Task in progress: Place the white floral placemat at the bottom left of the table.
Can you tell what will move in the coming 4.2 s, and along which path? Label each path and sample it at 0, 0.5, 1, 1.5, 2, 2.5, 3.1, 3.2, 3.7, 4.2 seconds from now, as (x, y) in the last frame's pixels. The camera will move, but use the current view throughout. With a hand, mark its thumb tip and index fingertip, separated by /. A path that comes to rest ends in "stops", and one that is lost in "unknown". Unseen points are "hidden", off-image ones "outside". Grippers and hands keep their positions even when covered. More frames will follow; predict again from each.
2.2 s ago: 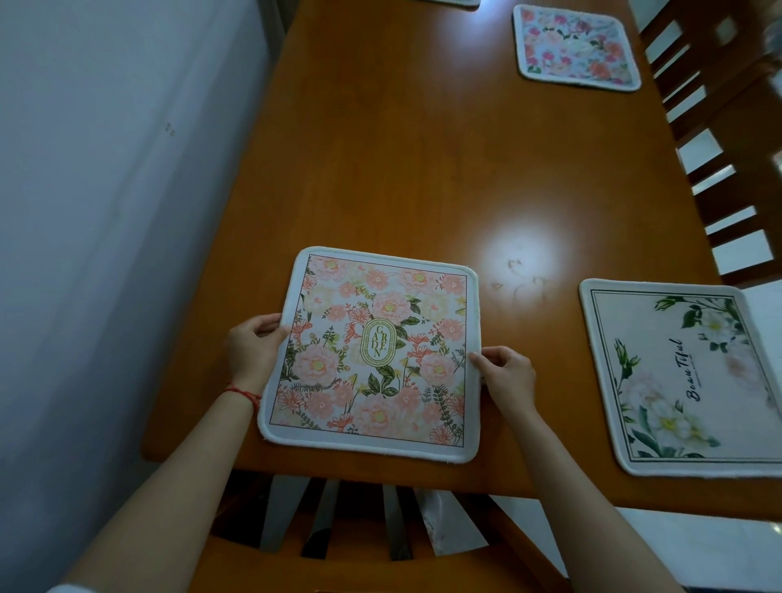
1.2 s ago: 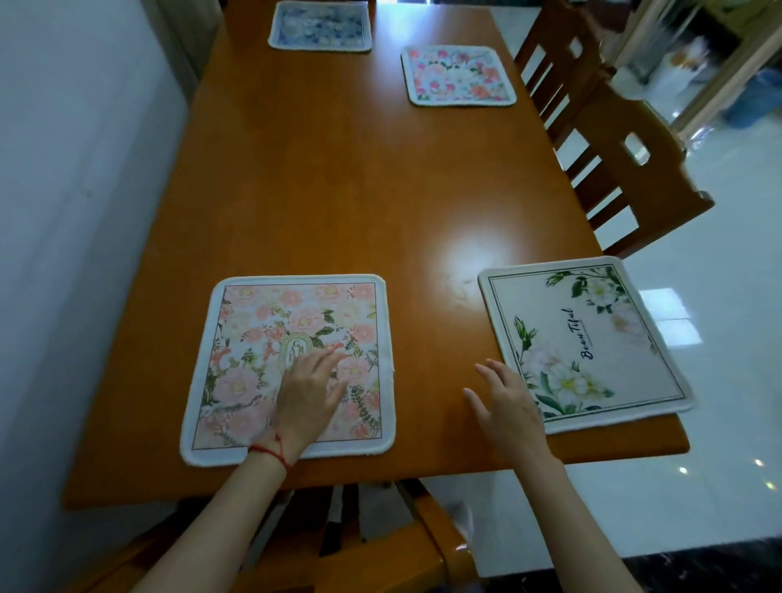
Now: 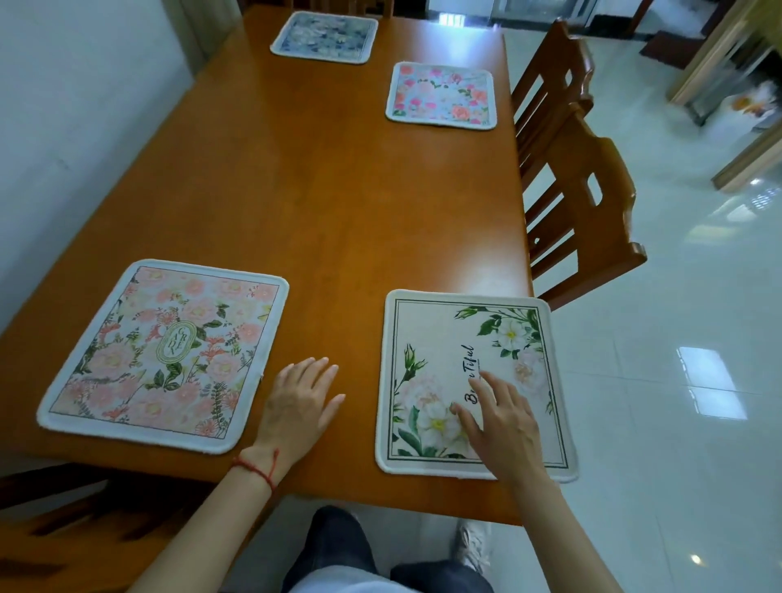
white floral placemat with 'Beautiful' text: (472, 375) (472, 375) (472, 375) (472, 375) (472, 375) (472, 375) (470, 371) (472, 370) (472, 367) (474, 310)
left hand: (341, 397)/(327, 378) (419, 403)/(393, 413) (418, 392)/(394, 410) (483, 411)/(448, 424) (488, 425)/(458, 439) (479, 419)/(455, 441) (480, 452)/(462, 467) (479, 455)/(462, 470) (478, 454)/(461, 464) (478, 389)/(461, 395)
right hand: (458, 393)/(469, 389) (529, 374)/(526, 368) (515, 340)/(508, 329) (532, 311)/(511, 302) (512, 307)/(490, 293) (472, 290)/(453, 282) (469, 297)/(463, 299) (468, 295)/(458, 296) (470, 293)/(464, 295) (473, 242)/(472, 241)

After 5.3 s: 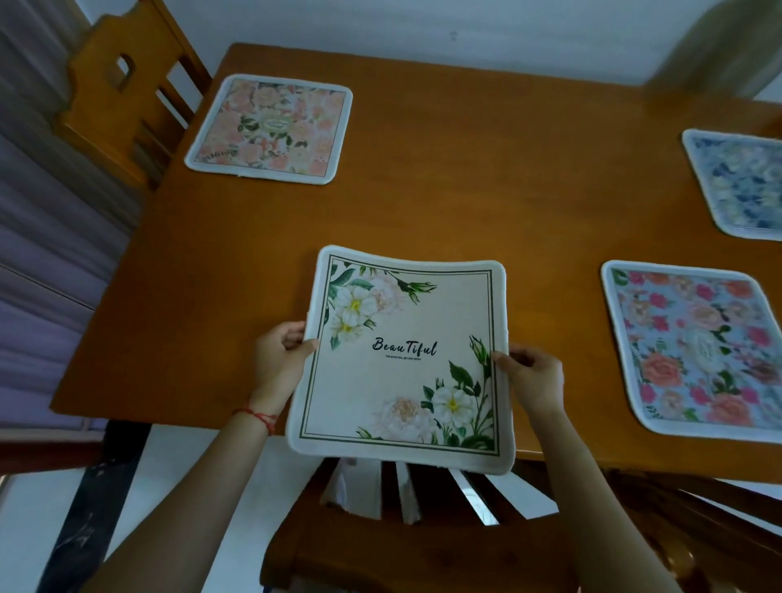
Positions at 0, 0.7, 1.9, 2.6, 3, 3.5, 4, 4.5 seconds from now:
white floral placemat with 'Beautiful' text: (404, 351) (450, 342) (451, 338) (450, 332) stops
left hand: (316, 340)/(312, 325) (365, 332)/(357, 320) (370, 329)/(363, 318) (369, 323)/(359, 313) (368, 323)/(359, 314) (369, 323)/(359, 314) (369, 323)/(360, 313) (369, 316)/(361, 308)
right hand: (495, 351)/(495, 348) (534, 342)/(537, 340) (534, 341)/(534, 338) (533, 332)/(533, 329) (532, 333)/(532, 330) (533, 333)/(531, 329) (531, 332)/(531, 330) (531, 325)/(531, 324)

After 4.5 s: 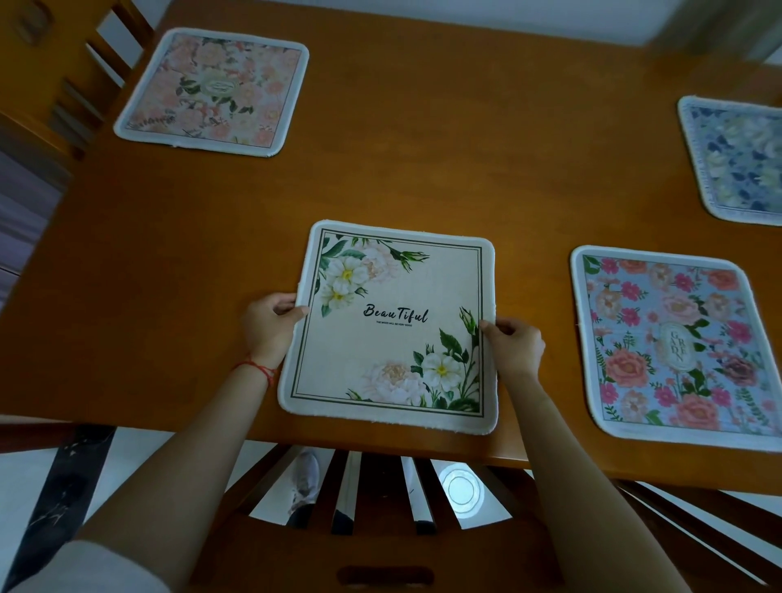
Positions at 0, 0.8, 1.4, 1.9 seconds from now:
left hand: (306, 306)/(299, 296) (307, 301)/(299, 291) (308, 304)/(300, 293) (319, 335)/(310, 318)
right hand: (484, 318)/(487, 317) (485, 316)/(488, 314) (489, 318)/(493, 314) (463, 331)/(473, 308)

